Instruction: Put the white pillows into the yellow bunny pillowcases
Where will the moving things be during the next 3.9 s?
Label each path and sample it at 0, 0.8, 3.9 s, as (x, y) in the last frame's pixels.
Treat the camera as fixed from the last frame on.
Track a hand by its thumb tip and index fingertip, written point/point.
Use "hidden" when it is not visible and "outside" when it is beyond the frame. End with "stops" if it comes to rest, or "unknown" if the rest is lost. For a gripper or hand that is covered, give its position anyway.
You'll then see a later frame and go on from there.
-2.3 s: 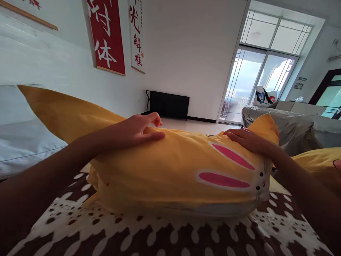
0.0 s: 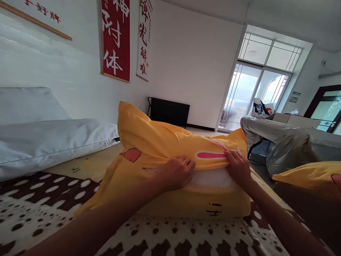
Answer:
left hand: (187, 171)/(187, 171) (175, 163)/(175, 165) (152, 94)/(155, 95)
right hand: (231, 159)/(225, 155) (246, 190)/(239, 185) unknown

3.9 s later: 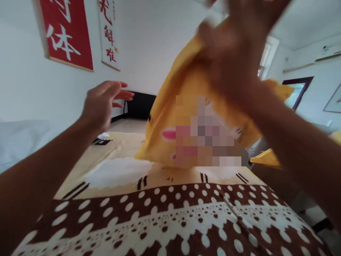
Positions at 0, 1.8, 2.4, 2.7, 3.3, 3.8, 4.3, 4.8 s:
pillow in yellow bunny pillowcase: hidden (170, 131) (172, 128) (165, 124) (159, 165) (161, 157) (156, 162) (142, 164)

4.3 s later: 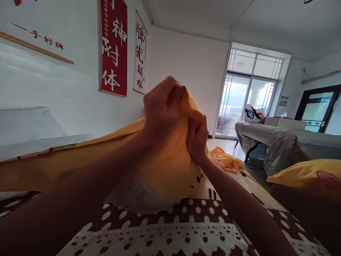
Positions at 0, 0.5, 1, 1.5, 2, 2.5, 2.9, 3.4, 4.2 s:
pillow in yellow bunny pillowcase: (163, 162) (154, 165) (156, 179) (155, 170) (152, 170) (152, 165) (157, 168) (161, 171) (160, 170)
left hand: (182, 93)/(182, 103) (192, 104)/(190, 105) (192, 124)/(191, 122) (183, 114)/(167, 125) (187, 106)/(167, 121) (179, 132)/(176, 125) (181, 126)/(175, 131) (184, 129)/(177, 137) (198, 134)/(198, 132)
right hand: (192, 120)/(190, 120) (196, 122)/(194, 129) (200, 120)/(199, 119) (194, 127)/(195, 121) (175, 131)/(181, 117) (196, 126)/(193, 122) (202, 126)/(201, 117) (199, 124)/(194, 126) (212, 131)/(210, 135)

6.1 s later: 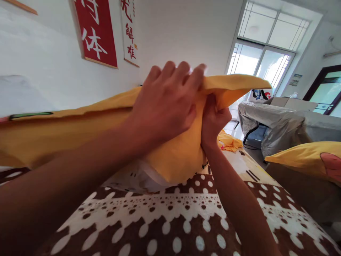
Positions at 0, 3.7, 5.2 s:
pillow in yellow bunny pillowcase: (155, 148) (163, 160) (158, 185)
left hand: (199, 102)/(203, 71) (94, 126)/(82, 135) (105, 123)/(103, 132)

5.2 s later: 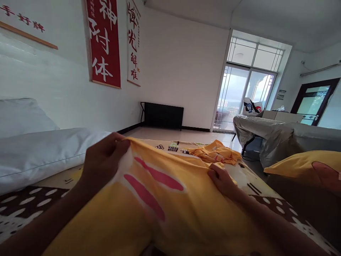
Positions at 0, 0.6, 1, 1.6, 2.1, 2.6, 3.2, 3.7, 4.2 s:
pillow in yellow bunny pillowcase: (168, 199) (171, 207) (171, 206) (177, 171) (177, 178) (178, 176) (171, 204) (174, 196) (175, 179)
left hand: (128, 144)/(124, 151) (135, 175)/(126, 183) unknown
right hand: (212, 170)/(217, 176) (210, 180)/(211, 180) (215, 162)/(216, 166) (208, 175)/(214, 179) (207, 195)/(215, 198) (227, 175)/(224, 177) (213, 182)/(215, 176) (206, 172)/(209, 172) (214, 163)/(214, 165)

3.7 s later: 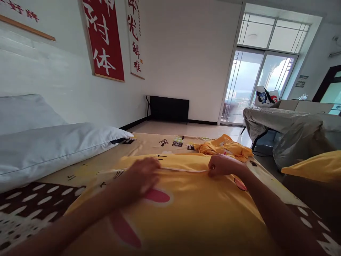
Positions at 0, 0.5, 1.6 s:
pillow in yellow bunny pillowcase: (173, 205) (175, 183) (174, 181)
left hand: (156, 178)/(159, 177) (208, 195)/(214, 177) (227, 179)/(222, 182)
right hand: (212, 174)/(216, 175) (222, 163)/(222, 166) (231, 163)/(225, 160)

